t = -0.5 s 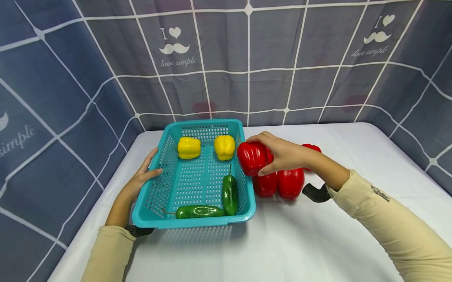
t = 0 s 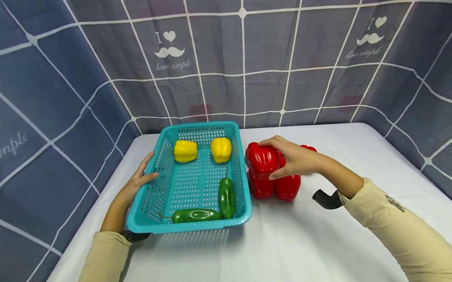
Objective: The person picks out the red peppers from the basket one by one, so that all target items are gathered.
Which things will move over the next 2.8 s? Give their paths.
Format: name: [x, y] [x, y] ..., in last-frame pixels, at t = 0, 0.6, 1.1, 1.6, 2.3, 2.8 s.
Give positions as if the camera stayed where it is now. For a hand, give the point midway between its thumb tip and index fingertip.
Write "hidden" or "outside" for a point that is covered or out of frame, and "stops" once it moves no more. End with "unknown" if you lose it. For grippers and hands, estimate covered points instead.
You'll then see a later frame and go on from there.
red bell pepper: [263, 161] [296, 164] [319, 171] [320, 178] [315, 185] [314, 185]
right hand: [264, 162] [297, 167] [320, 173] [321, 179] [315, 187] [316, 189]

